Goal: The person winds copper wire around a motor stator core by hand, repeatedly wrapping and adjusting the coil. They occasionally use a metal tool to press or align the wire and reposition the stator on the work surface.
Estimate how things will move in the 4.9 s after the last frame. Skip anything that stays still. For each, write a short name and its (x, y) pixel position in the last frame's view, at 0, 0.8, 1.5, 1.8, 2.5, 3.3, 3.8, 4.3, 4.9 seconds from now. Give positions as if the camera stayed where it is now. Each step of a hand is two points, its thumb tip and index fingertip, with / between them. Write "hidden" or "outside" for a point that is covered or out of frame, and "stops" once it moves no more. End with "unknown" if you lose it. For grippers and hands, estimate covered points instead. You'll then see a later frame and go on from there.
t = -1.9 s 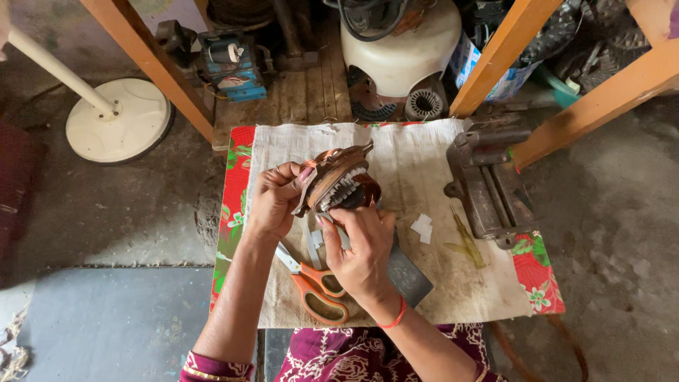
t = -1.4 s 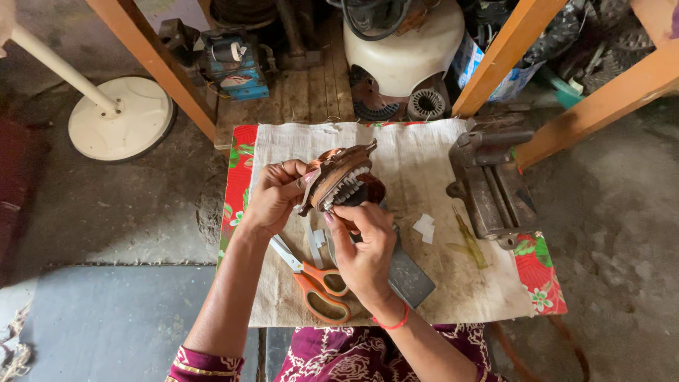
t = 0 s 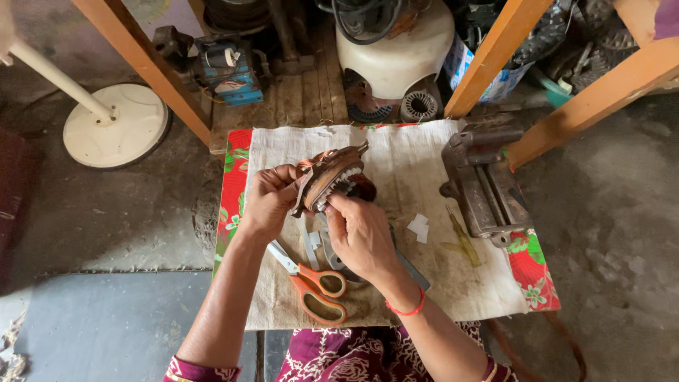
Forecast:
left hand: (307, 179)/(302, 188) (309, 177)/(303, 186) (303, 179)/(309, 176) (304, 175)/(306, 181) (307, 176)/(312, 180) (308, 176)/(312, 183) (307, 176)/(307, 185) (304, 171)/(311, 180) (302, 173)/(307, 184)
right hand: (328, 206)/(332, 211) (329, 215)/(327, 204) (323, 217)/(322, 203) (324, 217)/(324, 198) (323, 212)/(332, 210) (324, 217)/(333, 213) (323, 217)/(334, 213) (323, 223)/(327, 226) (419, 216)/(425, 207)

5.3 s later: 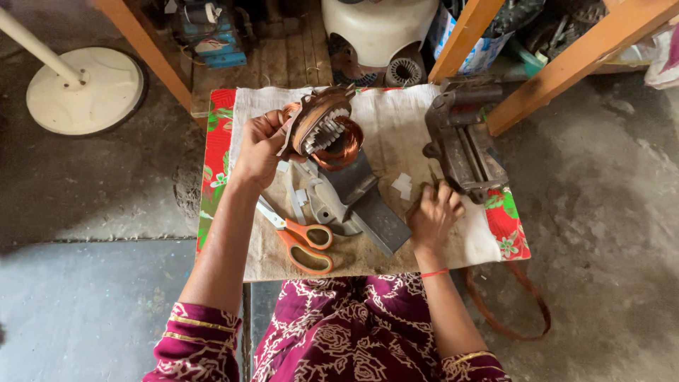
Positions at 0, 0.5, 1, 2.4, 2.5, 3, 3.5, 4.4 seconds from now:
orange-handled scissors: (294, 233) (294, 233) (294, 233) (294, 233) (294, 233) (299, 239) (282, 224) (283, 218)
left hand: (292, 119)/(297, 131) (299, 132)/(300, 131) (295, 124)/(298, 136) (240, 152)/(213, 136) (264, 197)/(217, 182) (282, 202)/(243, 186) (266, 203)/(256, 190) (283, 186)/(263, 169)
right hand: (421, 199)/(427, 189) (415, 188)/(421, 170) (384, 182)/(387, 152) (386, 169)/(377, 143) (386, 169)/(376, 142) (383, 181)/(375, 145) (373, 166)/(379, 146) (450, 155)/(471, 137)

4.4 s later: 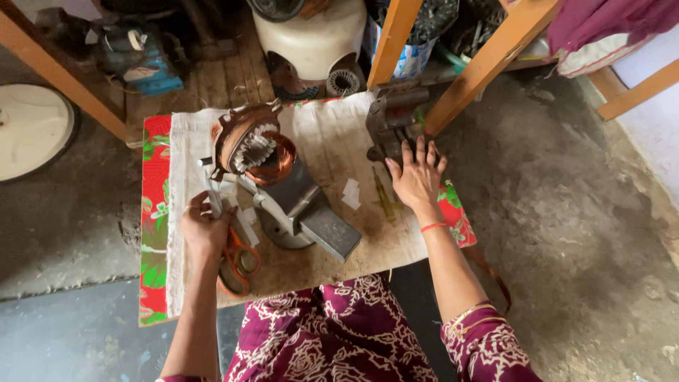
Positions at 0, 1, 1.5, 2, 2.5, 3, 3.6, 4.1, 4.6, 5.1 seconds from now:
motor stator with copper coils: (250, 143) (250, 143) (250, 143) (250, 143) (257, 172) (258, 181) (268, 157) (257, 153) (263, 147) (263, 141)
light grey bench vise: (295, 206) (295, 206) (295, 206) (295, 206) (295, 206) (295, 206) (295, 206) (280, 205) (285, 187) (292, 198)
orange-handled scissors: (228, 240) (219, 239) (227, 228) (200, 225) stops
flat pale yellow stick: hidden hidden (384, 205) (376, 219) (275, 183) (278, 185) (322, 182) (348, 181) hidden hidden
yellow-green screwdriver: (383, 196) (383, 196) (349, 196) (324, 190) (324, 190) (324, 190) (324, 190) (324, 190) hidden hidden
left hand: (230, 208)/(207, 193) (224, 213)/(208, 200) (228, 210)/(215, 197) (219, 212)/(208, 198) (204, 178)/(218, 171) (222, 183)/(228, 177) (217, 177)/(218, 170) (188, 163)/(220, 156) (207, 172)/(218, 156) (245, 158)/(238, 173)
right hand: (390, 159)/(406, 140) (356, 219)/(354, 205) (357, 227)/(347, 211) (385, 217)/(386, 211) (296, 186)/(292, 177) (302, 191)/(298, 183) (312, 199)/(330, 175) (305, 242)/(332, 215) (328, 215)/(346, 186) (260, 194)/(290, 134)

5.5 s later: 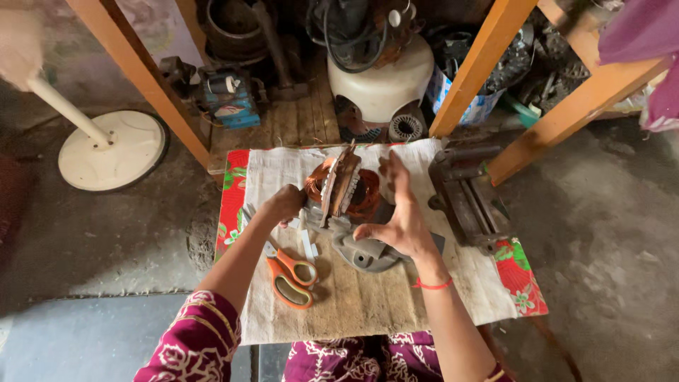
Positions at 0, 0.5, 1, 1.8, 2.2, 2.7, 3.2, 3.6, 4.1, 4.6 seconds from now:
light grey bench vise: (363, 242) (365, 235) (366, 238) (362, 240) (366, 240) (365, 240) (366, 242) (364, 238) (367, 229) (359, 217)
left hand: (303, 201)/(297, 211) (306, 199)/(296, 209) (288, 211)/(291, 207) (308, 199)/(302, 204) (310, 199)/(306, 204) (299, 206)/(300, 209) (308, 189)/(306, 200) (307, 172)/(308, 186) (305, 202)/(301, 215) (295, 204)/(294, 215)
right hand: (350, 237)/(391, 147) (318, 219)/(338, 138) (319, 213)/(339, 140) (319, 216)/(337, 144) (321, 215)/(342, 143) (319, 214)/(338, 143) (323, 215)/(341, 144) (321, 213)/(339, 141) (375, 113)/(360, 124) (323, 162)/(314, 168)

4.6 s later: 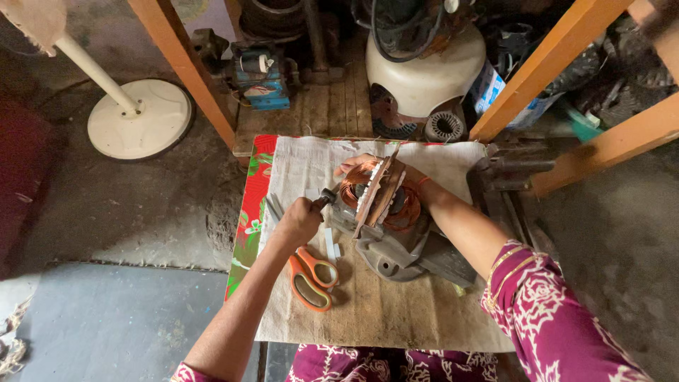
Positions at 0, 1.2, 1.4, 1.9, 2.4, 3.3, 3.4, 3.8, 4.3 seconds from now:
left hand: (316, 206)/(314, 217) (342, 232)/(328, 199) (342, 231)/(323, 193) (334, 221)/(319, 206) (334, 217)/(320, 207) (292, 187)/(327, 188) (286, 192)/(325, 189) (285, 190)/(316, 194) (286, 183)/(316, 191)
right hand: (352, 164)/(340, 169) (347, 188)/(342, 190) (347, 188)/(342, 189) (349, 189)/(345, 190) (346, 187)/(343, 189) (424, 198)/(419, 211) (424, 199)/(419, 210) (426, 201)/(418, 209) (423, 200)/(415, 206)

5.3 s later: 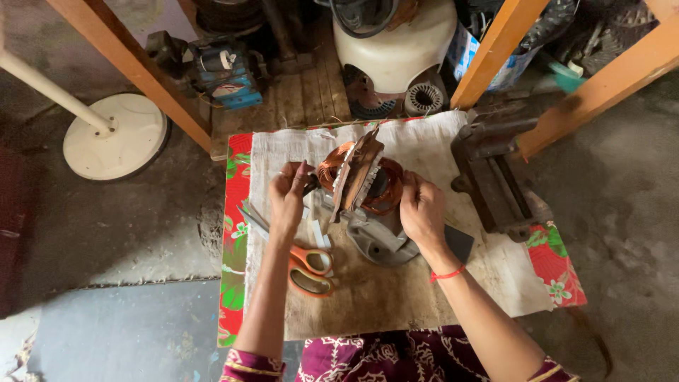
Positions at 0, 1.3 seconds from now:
left hand: (300, 167)/(306, 169) (318, 176)/(315, 178)

